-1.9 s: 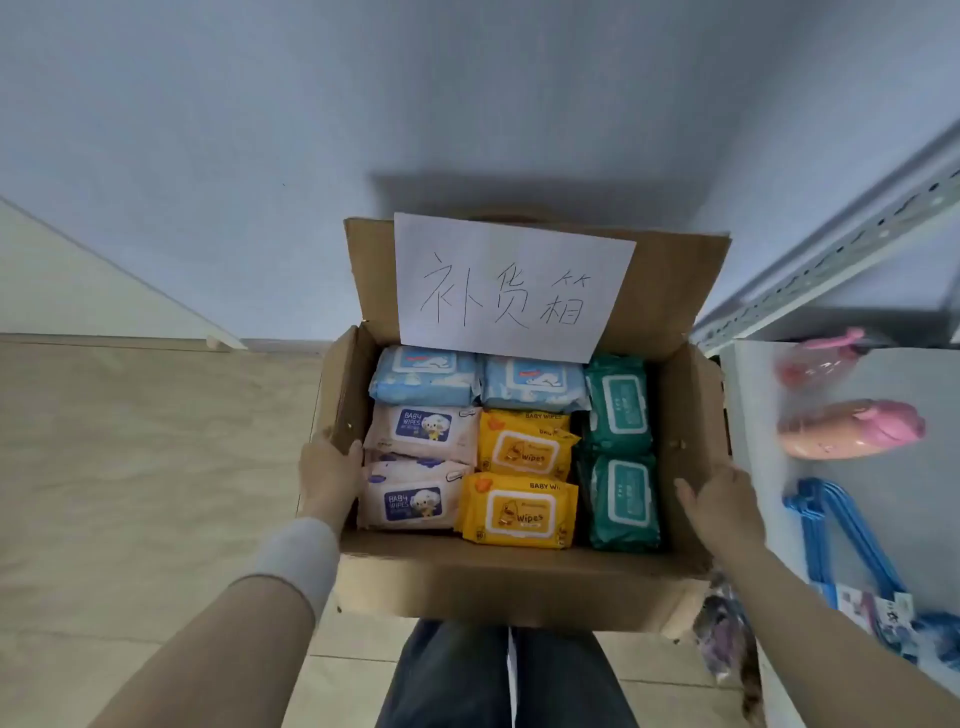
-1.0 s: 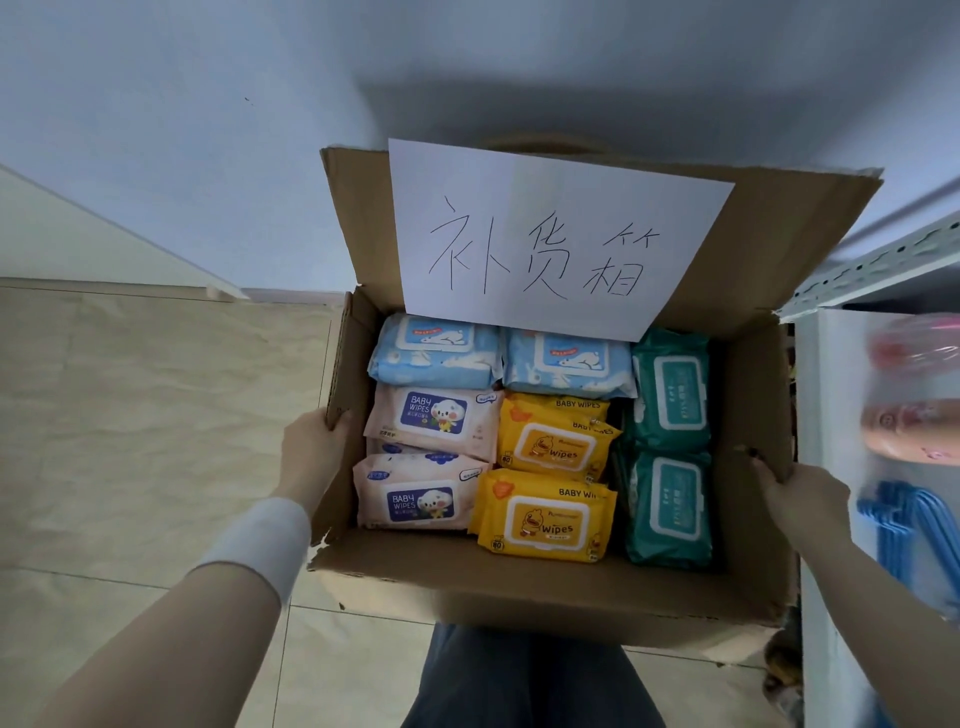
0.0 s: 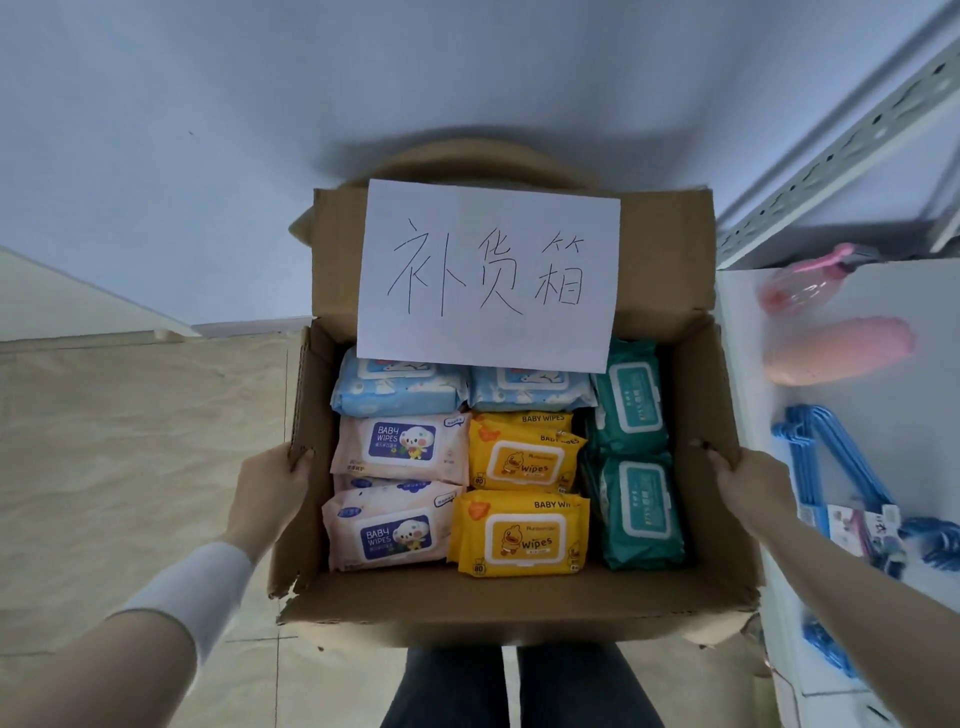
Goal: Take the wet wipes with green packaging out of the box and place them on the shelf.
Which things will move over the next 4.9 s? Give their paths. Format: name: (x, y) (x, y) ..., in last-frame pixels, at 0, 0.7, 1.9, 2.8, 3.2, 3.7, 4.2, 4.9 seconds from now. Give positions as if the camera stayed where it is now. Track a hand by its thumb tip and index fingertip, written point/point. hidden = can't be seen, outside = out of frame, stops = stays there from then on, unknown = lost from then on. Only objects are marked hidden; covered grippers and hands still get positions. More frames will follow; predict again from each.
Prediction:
cardboard box with paper sign: (510, 458) (512, 625) outside outside outside outside outside outside
left hand: (304, 449)/(302, 474) (353, 473)/(337, 484) outside outside outside outside outside outside
right hand: (715, 448)/(724, 475) outside outside outside outside outside outside outside

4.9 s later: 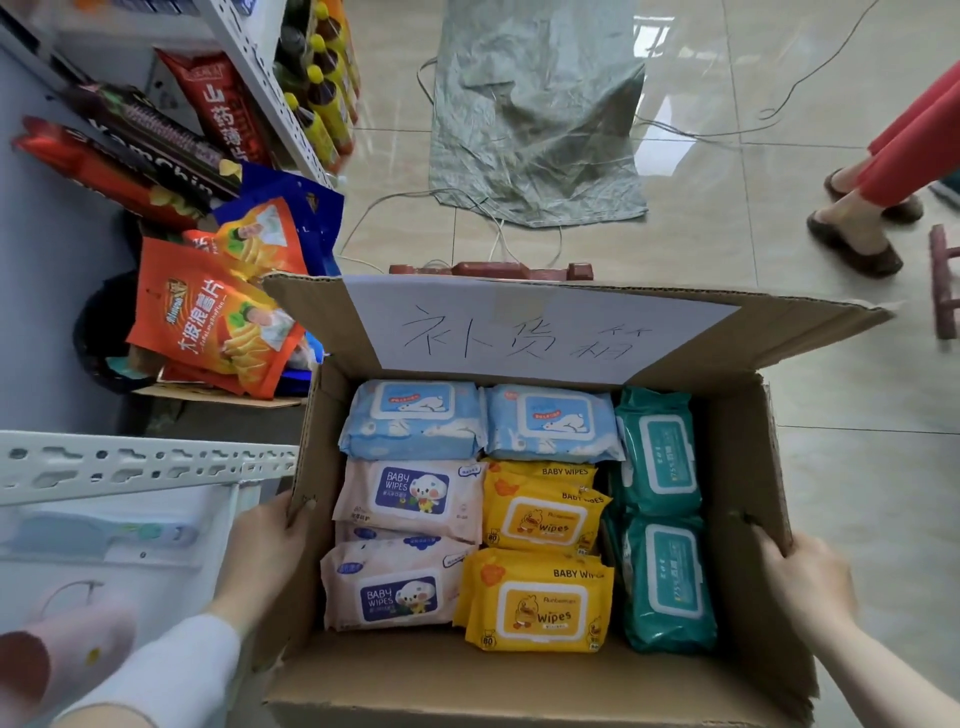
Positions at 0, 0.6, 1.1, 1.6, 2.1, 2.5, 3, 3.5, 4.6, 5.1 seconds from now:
cardboard box with paper sign: (533, 518) (510, 496) (501, 469) (501, 476) (503, 458) stops
green wet wipes pack: (669, 582) (669, 582) (669, 582) (669, 582) (669, 582) (594, 519) (613, 516) (635, 503) (631, 512) (638, 522)
green wet wipes pack: (660, 452) (660, 452) (660, 452) (660, 452) (660, 452) (594, 406) (598, 408) (600, 408) (599, 406) (605, 417)
left hand: (305, 501)/(306, 511) (294, 482)/(289, 497) (303, 463)/(298, 480) (342, 462)/(303, 441) (614, 427)/(590, 385) (624, 390)/(588, 359) (620, 388)/(589, 370) (603, 513)/(571, 492) (636, 527)/(595, 549) (641, 524)/(612, 550)
right hand: (755, 525)/(762, 556) (720, 489)/(734, 522) (693, 458)/(701, 475) (688, 475)/(709, 475) (634, 549)/(667, 547) (621, 503)/(621, 537) (627, 491)/(638, 526) (620, 407)/(624, 372) (622, 419)/(600, 370) (626, 425)/(605, 374)

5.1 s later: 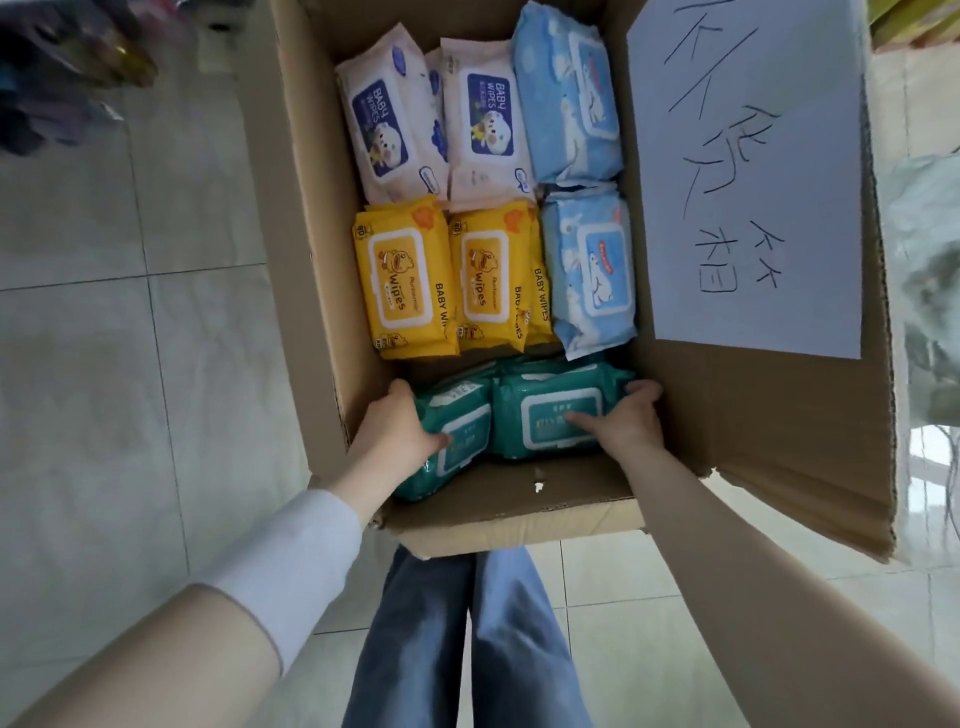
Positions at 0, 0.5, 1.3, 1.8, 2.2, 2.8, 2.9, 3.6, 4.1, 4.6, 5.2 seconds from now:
green wet wipes pack: (450, 432) (425, 439) hidden hidden hidden hidden hidden hidden hidden hidden hidden
left hand: (449, 434)/(415, 404) (408, 425)/(369, 392) unknown

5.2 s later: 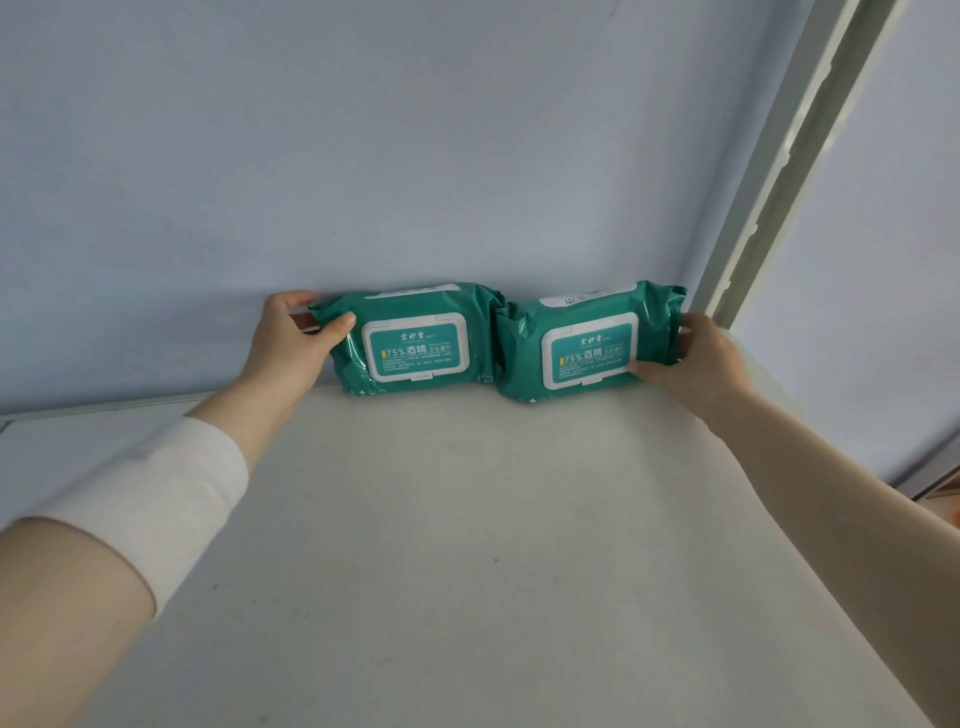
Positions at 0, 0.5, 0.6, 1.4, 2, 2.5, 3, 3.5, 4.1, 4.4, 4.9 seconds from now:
left hand: (349, 312)/(313, 292) (368, 455)/(369, 352) (391, 555)/(393, 448) unknown
right hand: (626, 363)/(664, 319) (662, 511)/(726, 413) (666, 624)/(727, 513) unknown

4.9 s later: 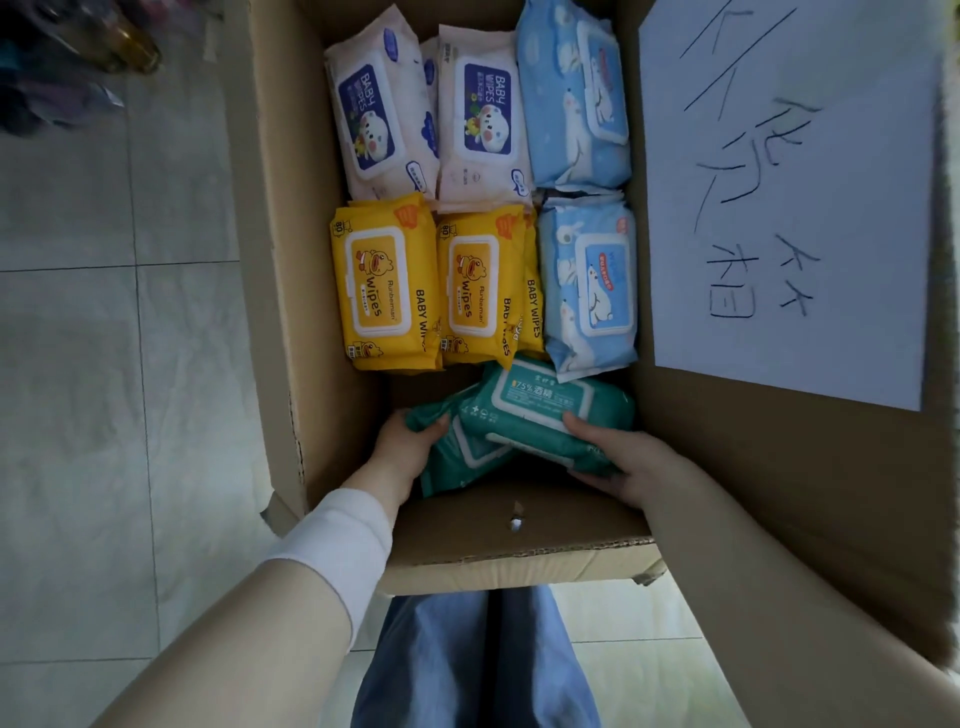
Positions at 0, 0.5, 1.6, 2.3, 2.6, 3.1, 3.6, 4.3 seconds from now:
green wet wipes pack: (458, 441) (388, 495) hidden hidden hidden hidden hidden hidden
green wet wipes pack: (547, 411) (599, 528) hidden hidden hidden hidden hidden hidden
left hand: (447, 414)/(431, 410) (363, 463)/(339, 473) unknown
right hand: (556, 417)/(568, 423) (650, 539)/(652, 526) unknown

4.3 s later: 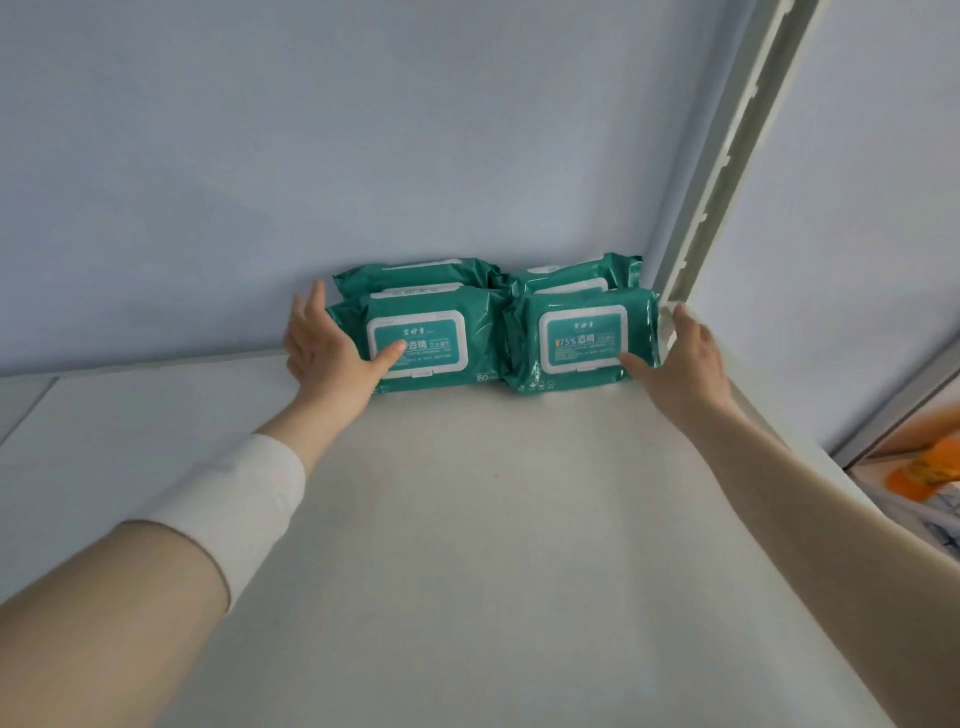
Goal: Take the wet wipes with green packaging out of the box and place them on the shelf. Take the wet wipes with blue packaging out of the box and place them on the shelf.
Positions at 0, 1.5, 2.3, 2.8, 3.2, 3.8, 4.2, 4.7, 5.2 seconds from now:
green wet wipes pack: (418, 339) outside stops
green wet wipes pack: (583, 341) (557, 248) stops

